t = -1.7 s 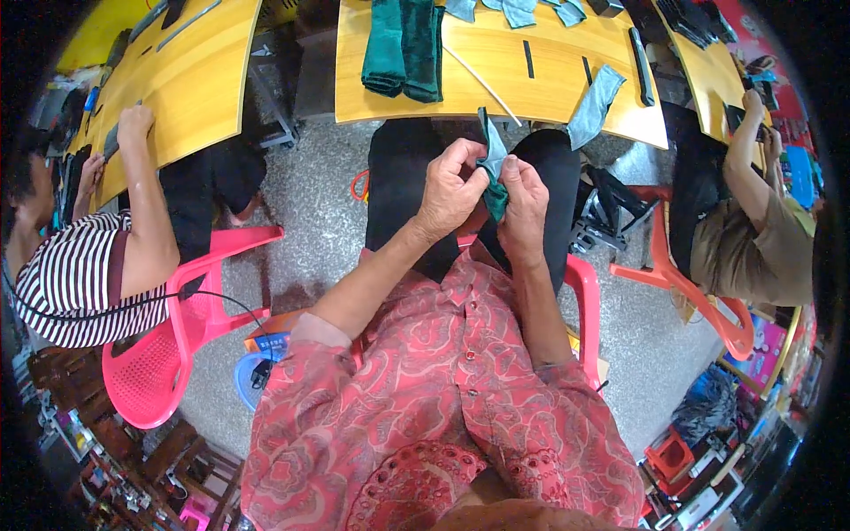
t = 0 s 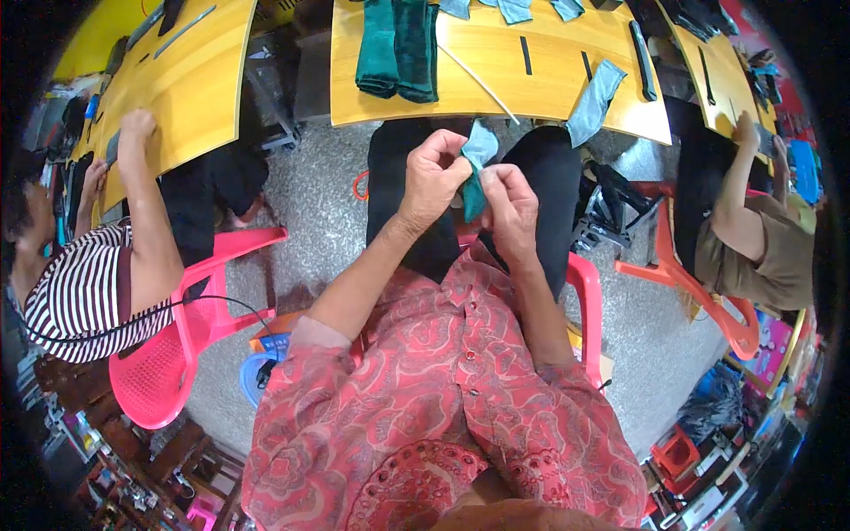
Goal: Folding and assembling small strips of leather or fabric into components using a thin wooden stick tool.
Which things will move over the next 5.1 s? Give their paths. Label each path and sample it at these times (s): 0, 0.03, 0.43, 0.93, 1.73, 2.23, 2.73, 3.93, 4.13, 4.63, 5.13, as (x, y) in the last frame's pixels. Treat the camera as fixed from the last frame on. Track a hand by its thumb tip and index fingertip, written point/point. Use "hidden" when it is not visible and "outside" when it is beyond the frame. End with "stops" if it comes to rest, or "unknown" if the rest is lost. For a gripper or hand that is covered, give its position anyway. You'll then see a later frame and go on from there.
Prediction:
green velvet fabric strip: (475, 167) (478, 168) (489, 173) (485, 174) (488, 170) (487, 177) (480, 178) (487, 189) stops
left hand: (469, 159)/(472, 149) (469, 160)/(471, 149) (481, 169)/(474, 160) (479, 165)/(485, 152) (478, 166)/(484, 153) (480, 170)/(484, 160) (471, 165)/(475, 151) (476, 174)/(480, 166) (478, 170)/(480, 161) (483, 172)/(492, 162) (484, 175)/(486, 165)
right hand: (486, 174)/(480, 183) (488, 173)/(481, 182) (501, 166)/(500, 175) (487, 184)/(487, 198) (491, 174)/(488, 181) (494, 176)/(494, 179) (486, 189)/(489, 193) (495, 190)/(495, 191) (489, 190)/(490, 189) (495, 181)/(495, 184) (492, 184)/(494, 180)

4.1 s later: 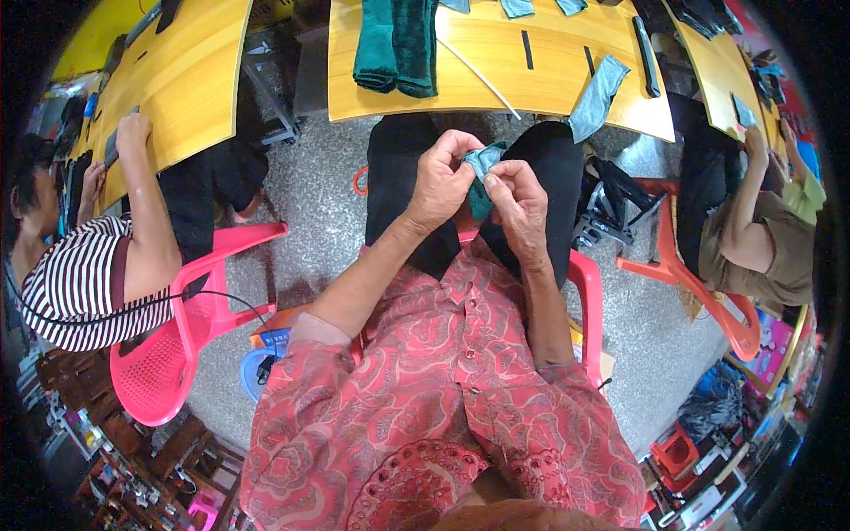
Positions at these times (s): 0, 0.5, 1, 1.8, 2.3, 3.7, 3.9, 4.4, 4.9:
green velvet fabric strip: (481, 175) (486, 182) (485, 179) (503, 181) (479, 152) (506, 178) (511, 207) (516, 185) (505, 189)
left hand: (477, 160)/(479, 151) (482, 162)/(492, 152) (484, 166)/(486, 156) (501, 183)/(496, 169) (481, 156)/(471, 146) (498, 178)/(509, 162) (503, 206)/(526, 189) (499, 165)/(522, 144) (501, 171)/(526, 170)
right hand: (488, 179)/(490, 179) (495, 171)/(494, 175) (491, 174)/(494, 171) (528, 146)/(529, 156) (489, 167)/(491, 156) (512, 143)/(505, 146) (509, 144)/(505, 146) (497, 147)/(495, 152) (503, 142)/(500, 144)

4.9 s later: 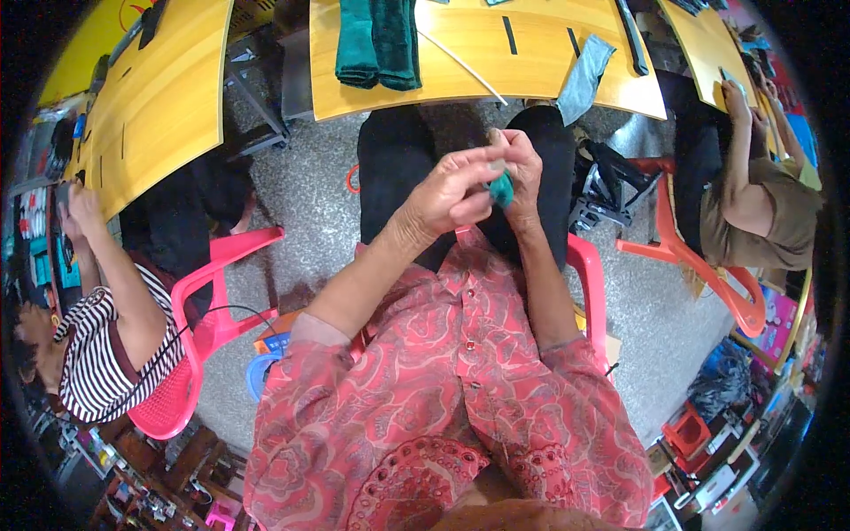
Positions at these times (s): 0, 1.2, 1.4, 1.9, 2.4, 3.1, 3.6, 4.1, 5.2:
green velvet fabric strip: (501, 187) (503, 167) (499, 169) (503, 155) (503, 159) (494, 162) (519, 159) (516, 150) (519, 162)
left hand: (496, 169)/(521, 166) (483, 155)/(501, 149) (483, 155)/(493, 151) (495, 161)/(499, 145) (485, 152)/(497, 146) (499, 173)/(493, 158) (486, 154)/(485, 153) (466, 144)/(466, 143) (501, 183)/(504, 136)
right hand: (496, 136)/(493, 138) (516, 175)/(517, 152) (505, 179)/(505, 156) (510, 163)/(508, 149) (520, 163)/(518, 149) (513, 166)/(511, 162) (544, 157)/(540, 144) (574, 153)/(573, 142) (535, 148)/(529, 137)

